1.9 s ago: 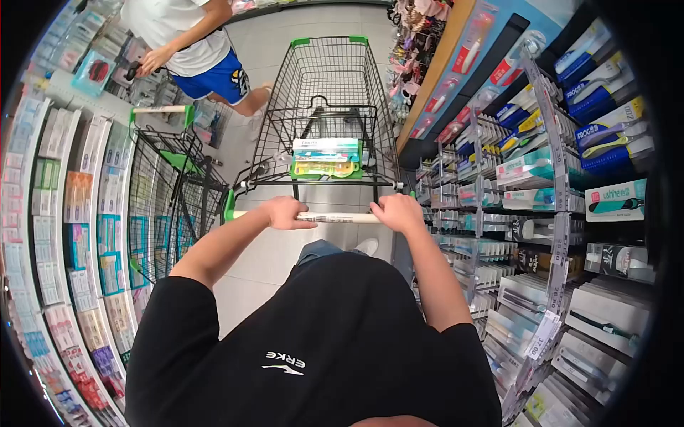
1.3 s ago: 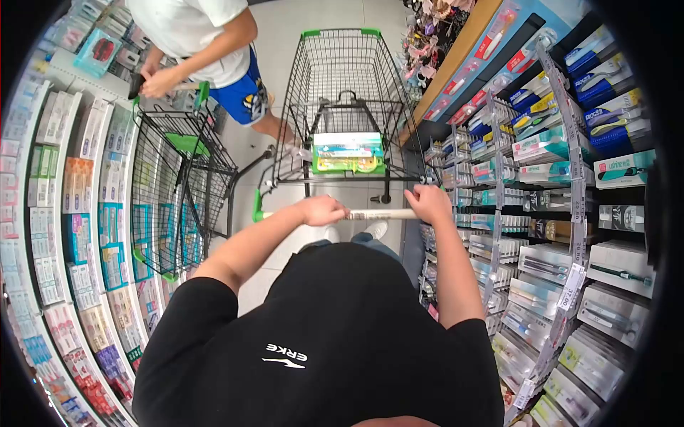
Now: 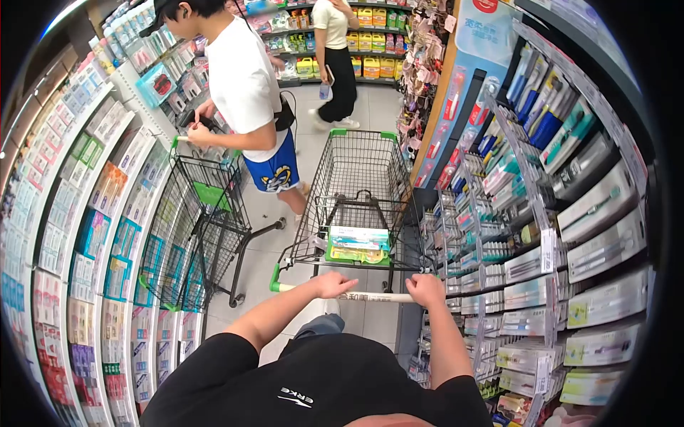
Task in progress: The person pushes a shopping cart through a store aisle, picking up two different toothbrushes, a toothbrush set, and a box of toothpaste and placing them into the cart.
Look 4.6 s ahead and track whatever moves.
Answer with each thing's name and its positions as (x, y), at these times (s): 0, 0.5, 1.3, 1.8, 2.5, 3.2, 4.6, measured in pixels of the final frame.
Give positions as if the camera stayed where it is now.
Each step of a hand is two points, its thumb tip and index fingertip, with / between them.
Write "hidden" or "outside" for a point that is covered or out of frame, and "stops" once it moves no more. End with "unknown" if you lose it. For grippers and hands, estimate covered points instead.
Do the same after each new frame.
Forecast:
shopping cart with green trim: (358, 213) (362, 239) (359, 240) (350, 241) (345, 260) (350, 294) (386, 332)
teal and white toothbrush pack: (358, 241) (358, 241) (358, 241) (358, 241) (358, 241) (346, 286) (434, 343)
left hand: (357, 285)/(345, 291) (353, 298)/(342, 276) (338, 293)/(331, 276) (331, 299)/(326, 283) (326, 316)/(320, 302) (333, 314)/(330, 307) (366, 375)/(374, 365)
right hand: (409, 282)/(417, 288) (409, 300)/(415, 305) (398, 298)/(403, 300) (392, 306)/(398, 310) (388, 323)/(394, 326) (390, 355)/(397, 360) (446, 402)/(441, 394)

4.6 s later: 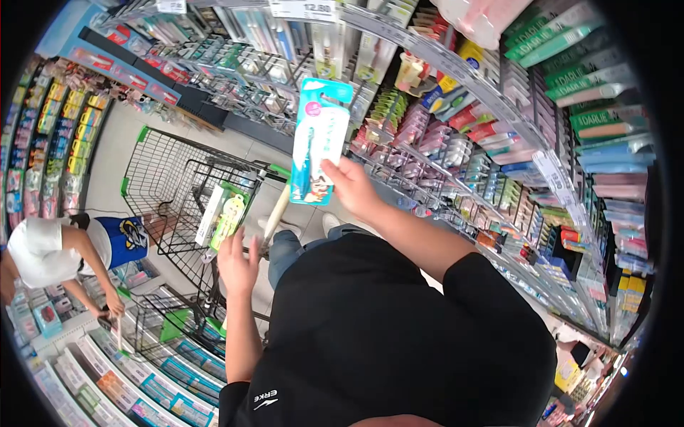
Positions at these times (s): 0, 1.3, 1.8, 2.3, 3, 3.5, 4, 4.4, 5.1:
shopping cart with green trim: (201, 203) (232, 228) (256, 231) (271, 231) (264, 220) (256, 212) (245, 211) (245, 215) (230, 231)
teal and white toothbrush pack: (320, 141) (510, 293) (532, 285) (547, 238) (554, 212) (557, 209) (551, 211) (554, 203) (554, 203)
left hand: (252, 240)/(242, 227) (283, 266)/(282, 286) (310, 271)/(301, 279) (333, 267)/(319, 275) (327, 262)/(310, 268) (323, 254)/(305, 258) (305, 249)/(289, 255) (307, 252)/(290, 259) (309, 279)/(304, 280)
right hand: (323, 163)/(311, 164) (506, 301)/(507, 295) (528, 294)/(532, 286) (550, 252)/(551, 246) (553, 228)/(554, 221) (557, 224)/(555, 217) (551, 224)/(552, 217) (508, 240)/(515, 234) (313, 247)/(316, 229)

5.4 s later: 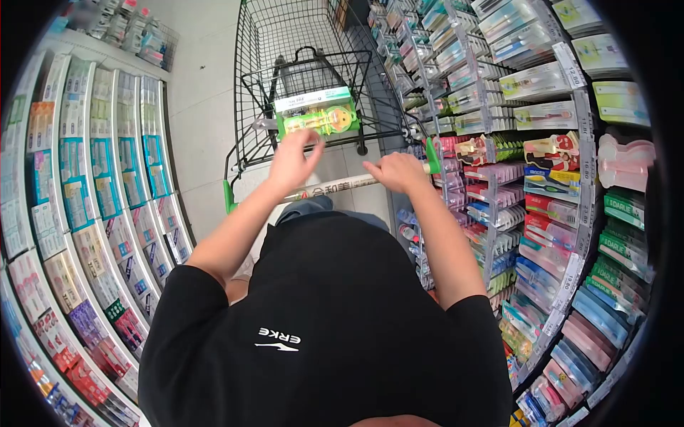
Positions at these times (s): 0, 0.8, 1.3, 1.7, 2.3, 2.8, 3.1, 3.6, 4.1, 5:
shopping cart with green trim: (310, 91) (302, 87) (297, 84) (302, 88) (302, 88) (311, 85) (315, 92) (315, 95) (314, 94) (309, 97)
green cartoon toothbrush set: (318, 122) (311, 113) (335, 116) (397, 170) (433, 231) (459, 333) (469, 355) (488, 366) (492, 364) (494, 363)
left hand: (323, 149)/(316, 144) (277, 138)/(274, 111) (340, 167)/(312, 136) (373, 213)/(358, 173) (402, 256)/(409, 230) (354, 172)/(328, 171) (364, 177)/(334, 188) (368, 175)/(337, 187) (371, 179)/(341, 185) (374, 185)/(345, 181)
right hand: (365, 165)/(383, 175) (355, 159)/(372, 170) (356, 157)/(364, 159) (431, 161)/(434, 147) (472, 244)/(473, 228) (484, 351)/(485, 336) (485, 374)/(487, 365) (501, 383)/(504, 376) (504, 379)/(507, 373) (507, 378)/(509, 374)

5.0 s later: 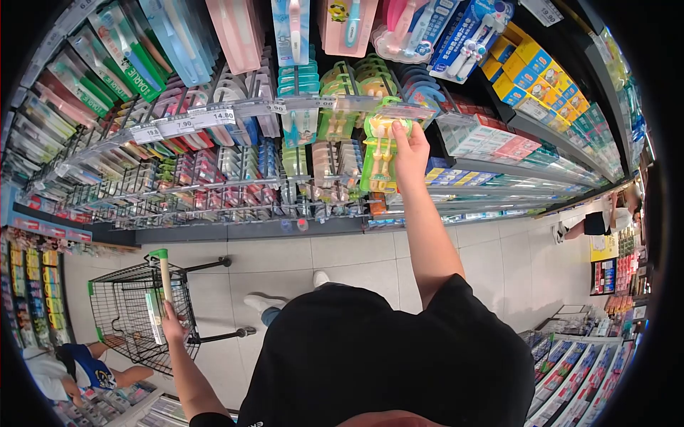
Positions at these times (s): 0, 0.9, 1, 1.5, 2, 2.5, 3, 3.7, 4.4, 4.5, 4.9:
green cartoon toothbrush set: (384, 147) (386, 150) (386, 150) (384, 151) (382, 151) (381, 149) (386, 152) (382, 154) (376, 134) (374, 127) (373, 118)
left hand: (165, 300)/(178, 312) (166, 301)/(178, 315) (166, 301)/(177, 314) (168, 303)/(180, 316) (174, 308)/(186, 324) (177, 312)/(192, 330) stops
right hand: (393, 123)/(392, 118) (398, 127)/(403, 119) (399, 127)/(403, 118) (401, 127)/(399, 119) (399, 127)/(401, 118) (398, 127)/(401, 118) (402, 129)/(404, 122) (403, 135)/(404, 127) (393, 112)/(396, 107) (388, 110)/(391, 103) (386, 106)/(391, 97)

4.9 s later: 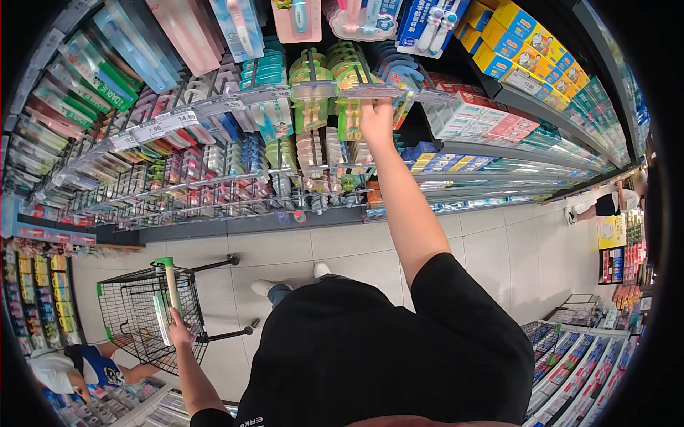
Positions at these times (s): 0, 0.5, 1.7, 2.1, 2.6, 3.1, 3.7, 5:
shopping cart with green trim: (150, 317) (150, 316) (148, 315) (148, 314) (148, 314) (147, 315) (149, 330) (202, 349)
red and blue Doraemon toothbrush pack: (402, 100) (402, 100) (394, 104) (392, 107) (400, 124) (406, 150) (322, 229) (226, 361)
left hand: (171, 307)/(187, 323) (171, 307)/(187, 322) (172, 307)/(187, 323) (171, 305)/(185, 319) (171, 305)/(184, 318) (170, 306)/(188, 320) (188, 315)/(200, 327) (236, 373)/(238, 366)
right hand: (359, 90)/(365, 80) (334, 113)/(340, 104) (396, 113)/(410, 105) (407, 97)/(409, 95) (427, 106)/(422, 99) (431, 131)/(428, 122) (332, 207)/(321, 208) (248, 319)/(253, 308)

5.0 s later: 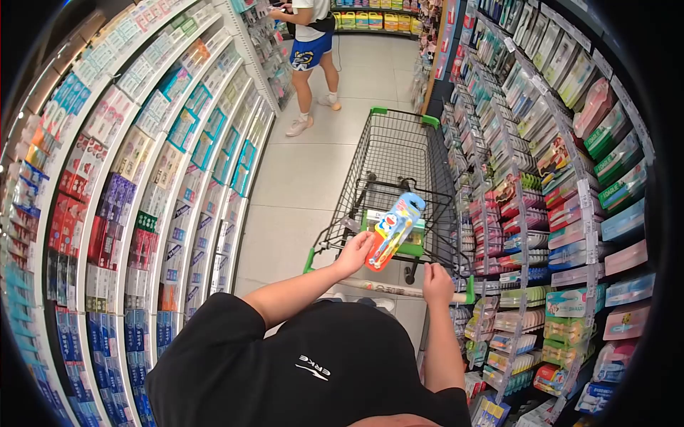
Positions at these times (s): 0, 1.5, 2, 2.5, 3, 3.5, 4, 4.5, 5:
shopping cart with green trim: (395, 203) (404, 230) (396, 231) (389, 233) (386, 232) (396, 225) (392, 220) (399, 203) (408, 174)
red and blue Doraemon toothbrush pack: (394, 232) (396, 256) (391, 258) (386, 262) (384, 261) (392, 259) stops
left hand: (374, 236)/(379, 239) (378, 247)/(373, 240) (374, 243)/(369, 245) (366, 247)/(357, 249) (365, 246)/(352, 246) (348, 289)/(345, 276) (347, 296)/(343, 279) (349, 278)/(337, 270) (361, 244)/(343, 245)
right hand: (427, 264)/(432, 269) (419, 294)/(420, 305) (416, 296)/(418, 306) (414, 298)/(416, 308) (413, 298)/(415, 307) (413, 299)/(413, 306) (412, 288)/(412, 295) (428, 294)/(444, 285) (435, 261)/(450, 265)

